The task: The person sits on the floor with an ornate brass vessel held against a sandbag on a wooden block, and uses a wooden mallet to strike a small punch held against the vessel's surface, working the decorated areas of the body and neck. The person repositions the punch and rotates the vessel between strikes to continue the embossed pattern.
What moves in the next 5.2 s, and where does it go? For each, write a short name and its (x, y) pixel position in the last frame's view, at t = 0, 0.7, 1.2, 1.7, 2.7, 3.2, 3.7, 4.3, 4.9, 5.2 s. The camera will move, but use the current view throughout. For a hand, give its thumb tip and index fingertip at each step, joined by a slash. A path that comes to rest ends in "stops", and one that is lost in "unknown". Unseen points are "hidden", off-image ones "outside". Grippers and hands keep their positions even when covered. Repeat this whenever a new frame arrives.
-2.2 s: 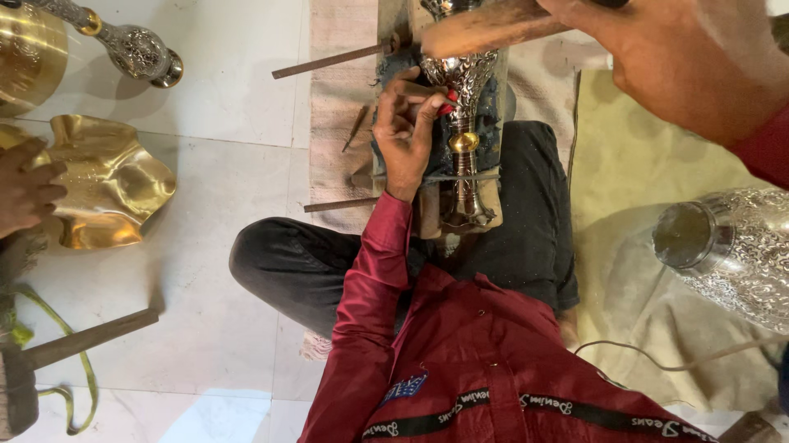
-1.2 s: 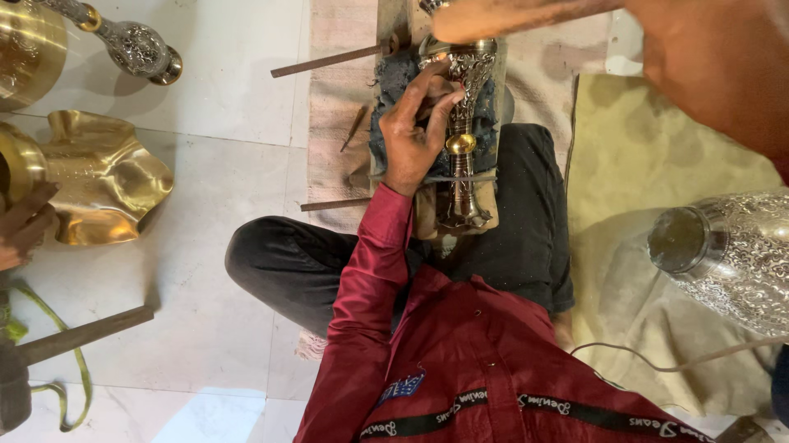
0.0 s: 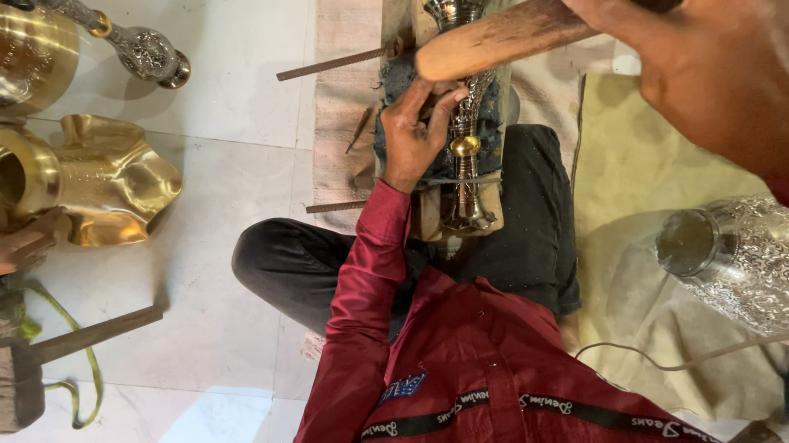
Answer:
wooden stick mallet: (536, 27) (543, 13) outside outside (560, 45) outside (469, 5) (466, 3) outside (463, 11)
small red-tipped punch: (447, 80) (452, 75) (453, 76) (446, 81) (423, 101) stops
left hand: (458, 92)/(452, 69) (456, 92)/(450, 60) (464, 92)/(456, 57) (457, 91)/(448, 57) (436, 104)/(418, 79) (432, 109)/(409, 86) (439, 109)/(418, 91) (439, 103)/(423, 87) stops
right hand: (627, 32)/(589, 0) (622, 35)/outside (633, 25)/outside (643, 46)/outside (613, 69)/(558, 25) (566, 10)/outside (560, 11)/outside (538, 15)/outside (522, 3)/outside (529, 26)/outside

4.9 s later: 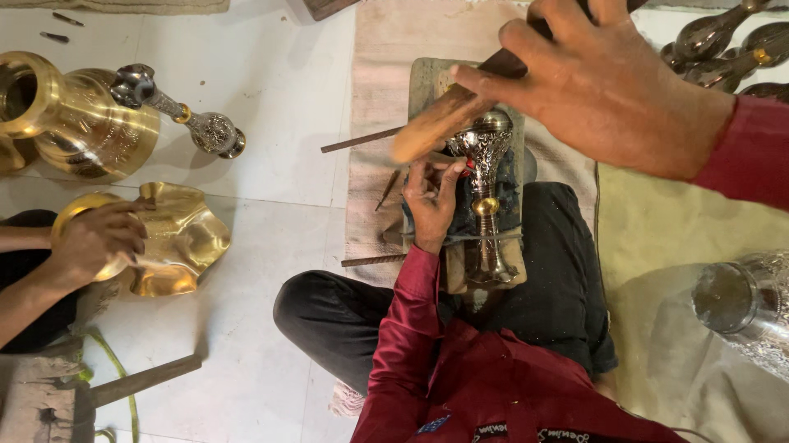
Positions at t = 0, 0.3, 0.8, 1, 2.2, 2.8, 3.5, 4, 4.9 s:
wooden stick mallet: (493, 76) (476, 89) (490, 84) (511, 80) (533, 108) (485, 283) (497, 242) (554, 200) (582, 92)
small red-tipped punch: (445, 162) (444, 162) (444, 160) (446, 161) (419, 168) hidden hidden (414, 189) (456, 157)
left hand: (459, 162)/(446, 148) (459, 161)/(448, 149) (462, 159)/(452, 150) (459, 159)/(448, 149) (420, 166)/(401, 149) (469, 289)/(464, 269) (471, 281)/(463, 281) (429, 208)/(439, 201) (467, 163)/(448, 139)
right hand: (529, 81)/(463, 70) (537, 100)/(451, 64) (542, 85)/(474, 66) (540, 80)/(471, 64) (588, 118)/(530, 90) (502, 288)/(504, 261) (491, 274)/(493, 240) (538, 239)/(562, 218) (621, 107)/(566, 81)

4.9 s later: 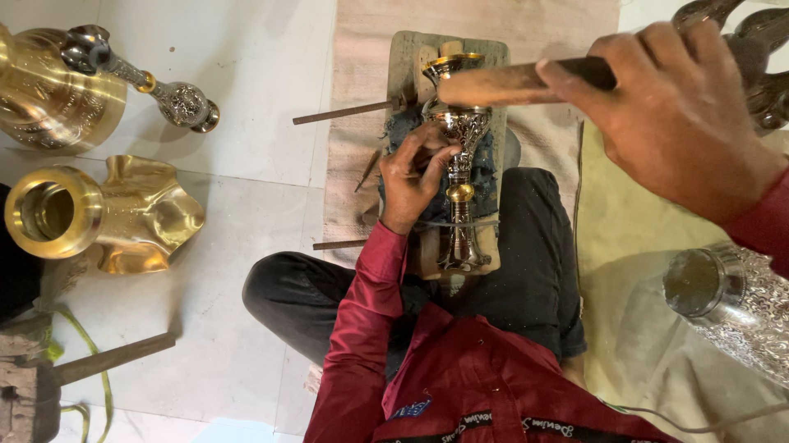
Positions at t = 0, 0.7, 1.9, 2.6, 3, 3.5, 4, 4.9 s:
wooden stick mallet: (567, 79) (551, 84) (536, 76) (553, 68) (549, 121) (534, 148) (544, 147) (560, 126)
small red-tipped punch: (441, 140) (442, 143) (444, 134) (443, 133) (398, 138) (402, 120) (473, 85) (490, 67)
left hand: (452, 147)/(434, 122) (453, 147)/(446, 128) (456, 146)/(451, 127) (456, 148)/(451, 126) (405, 137)/(391, 117) (417, 126)/(402, 107) (472, 107)/(471, 63) (486, 90)/(496, 49)
right hand: (605, 95)/(553, 67) (589, 105)/(527, 64) (585, 109)/(535, 68) (572, 119)/(543, 63) (576, 158)/(566, 106) (545, 190)/(554, 144) (550, 190)/(567, 146) (587, 162)/(588, 114)

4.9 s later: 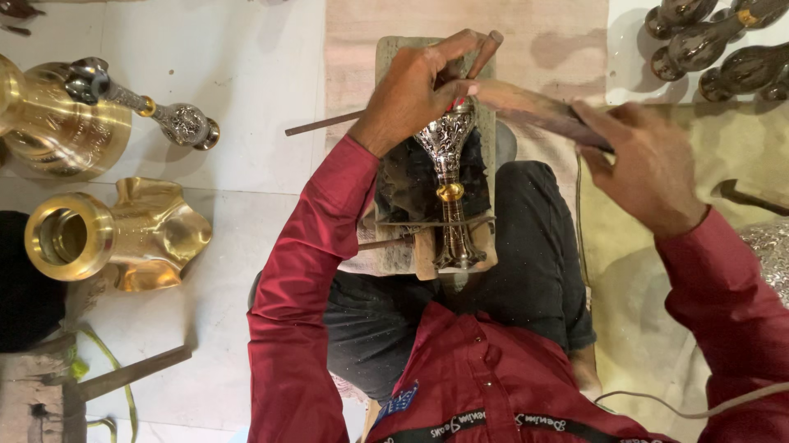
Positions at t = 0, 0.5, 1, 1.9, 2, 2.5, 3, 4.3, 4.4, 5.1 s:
wooden stick mallet: (555, 117) (630, 39) (639, 28) (579, 42) (635, 34) (630, 33) (666, 35) (582, 40) (639, 38) (634, 35)
left hand: (477, 87)/(484, 46) (479, 83)/(489, 39) (476, 81)/(487, 38) (476, 88)/(490, 41) (477, 89)/(489, 42) (476, 90)/(490, 39) (475, 89)/(488, 37) (465, 90)/(481, 46) (469, 88)/(485, 47) (462, 92)/(479, 45)
right hand: (584, 151)/(581, 103) (631, 84)/(638, 12) (632, 83)/(641, 13) (630, 84)/(625, 26) (629, 79)/(636, 26) (634, 81)/(637, 21) (638, 70)/(652, 24) (635, 80)/(635, 24) (616, 75)/(628, 22) (629, 77)/(638, 14)

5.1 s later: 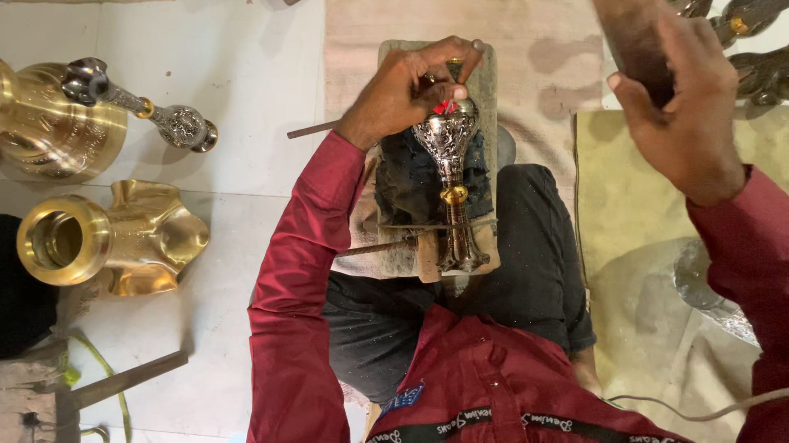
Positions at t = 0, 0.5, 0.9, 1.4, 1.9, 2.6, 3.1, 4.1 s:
wooden stick mallet: (634, 39) (571, 46) (623, 37) (618, 31) (570, 40) (565, 38) (556, 38) (617, 26)
small red-tipped punch: (466, 73) (463, 73) (462, 74) (458, 73) (456, 74) (451, 75) stops
left hand: (461, 95)/(478, 48) (456, 95)/(469, 48) (460, 96)/(472, 55) (454, 93)/(468, 53) (455, 95)/(467, 53) (451, 94)/(462, 58) (452, 96)/(460, 54) (450, 93)/(459, 52)
right hand: (628, 81)/(638, 19) (625, 83)/(626, 33) (616, 77)/(619, 12) (616, 84)/(626, 11) (637, 80)/(608, 26) (626, 67)/(610, 19) (619, 71)/(592, 20) (626, 64)/(593, 13)

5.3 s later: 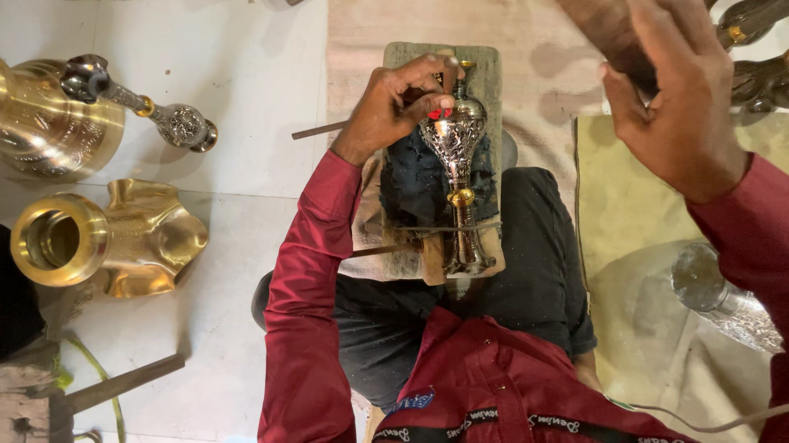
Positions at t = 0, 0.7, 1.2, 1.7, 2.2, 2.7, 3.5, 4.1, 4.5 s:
wooden stick mallet: (609, 31) (557, 108) (576, 46) (642, 38) (617, 41) (626, 40) (631, 40) (573, 51) (555, 38)
small red-tipped punch: (448, 84) (468, 75) (466, 74) (463, 75) (467, 76) (467, 75) (470, 74) (446, 76) (448, 78)
left hand: (450, 100)/(458, 65) (465, 97)/(464, 47) (463, 96)/(473, 50) (465, 94)/(472, 52) (464, 96)/(474, 49) (468, 97)/(473, 54) (469, 95)/(474, 50) (449, 98)/(451, 57) (452, 99)/(455, 56)
right hand: (610, 72)/(602, 18) (599, 139)/(587, 97) (627, 85)/(621, 27) (639, 76)/(662, 17) (613, 83)/(628, 20) (606, 87)/(615, 21) (622, 78)/(622, 22) (618, 96)/(610, 36) (620, 71)/(606, 14)

